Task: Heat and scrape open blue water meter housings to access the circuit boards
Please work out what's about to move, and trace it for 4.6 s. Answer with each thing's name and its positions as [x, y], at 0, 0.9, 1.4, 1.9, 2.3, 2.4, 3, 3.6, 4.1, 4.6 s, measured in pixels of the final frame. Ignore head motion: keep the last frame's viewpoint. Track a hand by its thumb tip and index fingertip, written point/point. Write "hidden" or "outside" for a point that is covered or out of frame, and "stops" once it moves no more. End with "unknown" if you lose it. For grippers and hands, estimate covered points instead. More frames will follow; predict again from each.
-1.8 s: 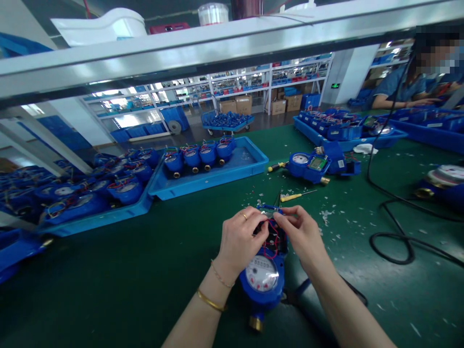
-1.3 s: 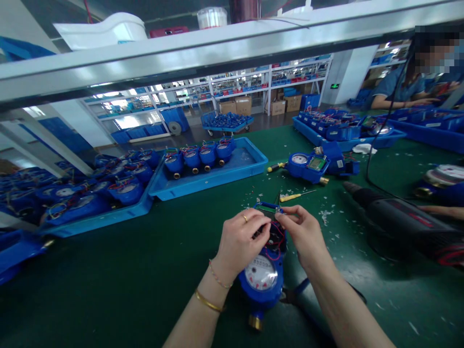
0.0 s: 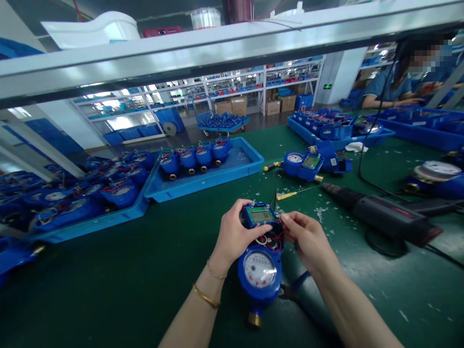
blue water meter: [260, 268] [260, 266] [260, 267] [260, 267] [264, 274] [263, 274] [260, 276] [264, 279] stops
blue-handled cutting pliers: [296, 289] [300, 287] [321, 265] [290, 243] [288, 239] [286, 238] [283, 235] [298, 244] [299, 233] [304, 239]
left hand: [271, 227]/[256, 207] [270, 229]/[256, 211] [270, 227]/[251, 214] [268, 224]/[249, 215] [269, 224]/[250, 217] [269, 224]/[250, 216] [270, 226]/[253, 217] [270, 225]/[256, 217] stops
right hand: [280, 209]/[284, 224] [312, 299]/[302, 272] [315, 271]/[312, 248] [286, 246]/[289, 227] [285, 242]/[285, 225] [285, 242]/[284, 224] [282, 239]/[282, 222] [292, 245]/[293, 227] [292, 230]/[283, 228] [304, 243]/[295, 225]

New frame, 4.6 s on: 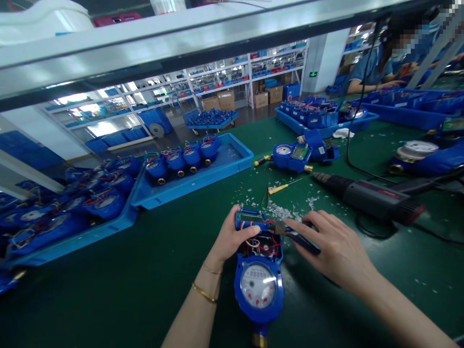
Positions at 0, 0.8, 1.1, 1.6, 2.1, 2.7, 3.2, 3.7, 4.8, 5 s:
LCD circuit board in blue holder: [250, 219] [251, 220] [251, 220] [251, 220] [251, 221] [250, 219] [250, 218] [252, 223] [261, 219] [261, 220]
blue-handled cutting pliers: [295, 235] [291, 230] [291, 229] [290, 229] [292, 227] [305, 236] [315, 238] [302, 291] stops
left hand: [261, 227]/[250, 216] [262, 228]/[251, 216] [262, 229]/[250, 216] [262, 229]/[250, 217] [262, 231]/[248, 218] [261, 226]/[247, 219] [259, 225]/[250, 216] [263, 242]/[253, 207] [272, 234]/[258, 206] [274, 233]/[260, 207]
right hand: [296, 238]/[286, 221] [295, 228]/[280, 214] [294, 228]/[280, 215] [295, 228]/[283, 216] [289, 228]/[278, 219] [304, 236]/[292, 219] [309, 239]/[306, 216] [301, 299]/[292, 272] [291, 246]/[293, 261] [293, 233]/[295, 242]

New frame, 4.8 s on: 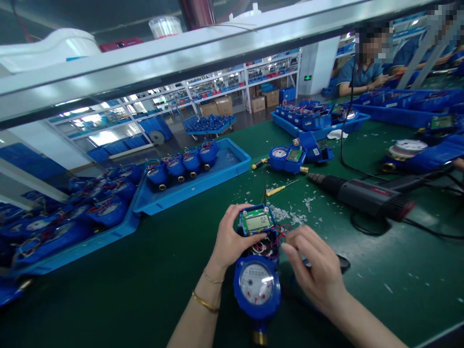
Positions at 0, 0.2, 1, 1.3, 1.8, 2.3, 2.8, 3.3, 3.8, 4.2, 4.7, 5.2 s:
LCD circuit board in blue holder: [257, 220] [257, 221] [259, 221] [258, 222] [258, 221] [259, 222] [261, 223] [255, 218] [251, 216] [251, 216] [248, 216] [254, 219]
left hand: [268, 234]/[254, 208] [269, 233]/[256, 208] [267, 231]/[257, 207] [266, 232]/[256, 208] [266, 231]/[255, 208] [267, 232]/[256, 209] [267, 232]/[258, 210] [264, 229]/[252, 206] [263, 227]/[251, 208] [262, 229]/[251, 209] [259, 228]/[249, 210] [266, 233]/[254, 213]
right hand: [284, 244]/[286, 258] [286, 232]/[288, 240] [276, 235]/[276, 241] [276, 234]/[274, 241] [278, 237]/[275, 236] [281, 239]/[275, 233] [288, 219]/[285, 228] [289, 228]/[290, 227] [290, 226]/[291, 229] [296, 218]/[297, 230] [266, 243]/[262, 233] [267, 255]/[259, 235]

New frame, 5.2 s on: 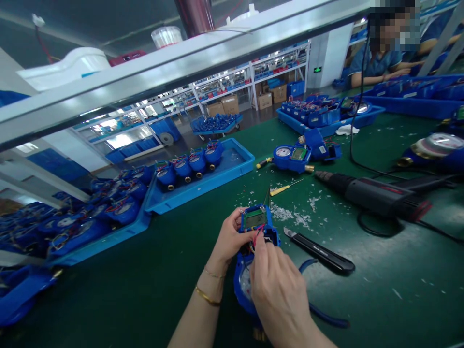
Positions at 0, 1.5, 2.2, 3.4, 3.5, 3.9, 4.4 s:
LCD circuit board in blue holder: [254, 219] [261, 220] [247, 215] [260, 214] [269, 217] [277, 232] [283, 240]
left hand: [266, 234]/[255, 213] [245, 221]/[241, 208] [240, 214]/[237, 221] [254, 225]/[252, 221] [266, 237]/[265, 226] [276, 255]/[277, 246] [284, 261]/[291, 267]
right hand: [264, 256]/[258, 236] [259, 232]/[274, 199] [271, 228]/[268, 208] [270, 233]/[271, 206] [278, 228]/[273, 207] [302, 209]/[285, 215] [295, 206]/[277, 220]

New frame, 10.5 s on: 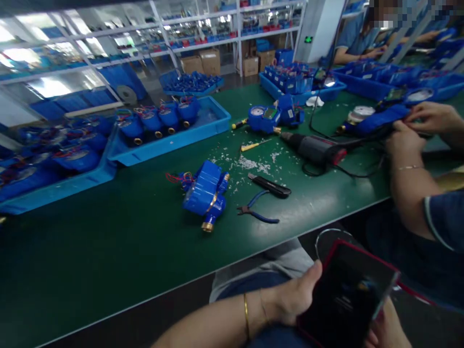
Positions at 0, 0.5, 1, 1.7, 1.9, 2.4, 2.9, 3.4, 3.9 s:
smartphone in red case: [267, 239] [307, 257] [305, 255] [304, 255] [304, 254] [308, 258] stops

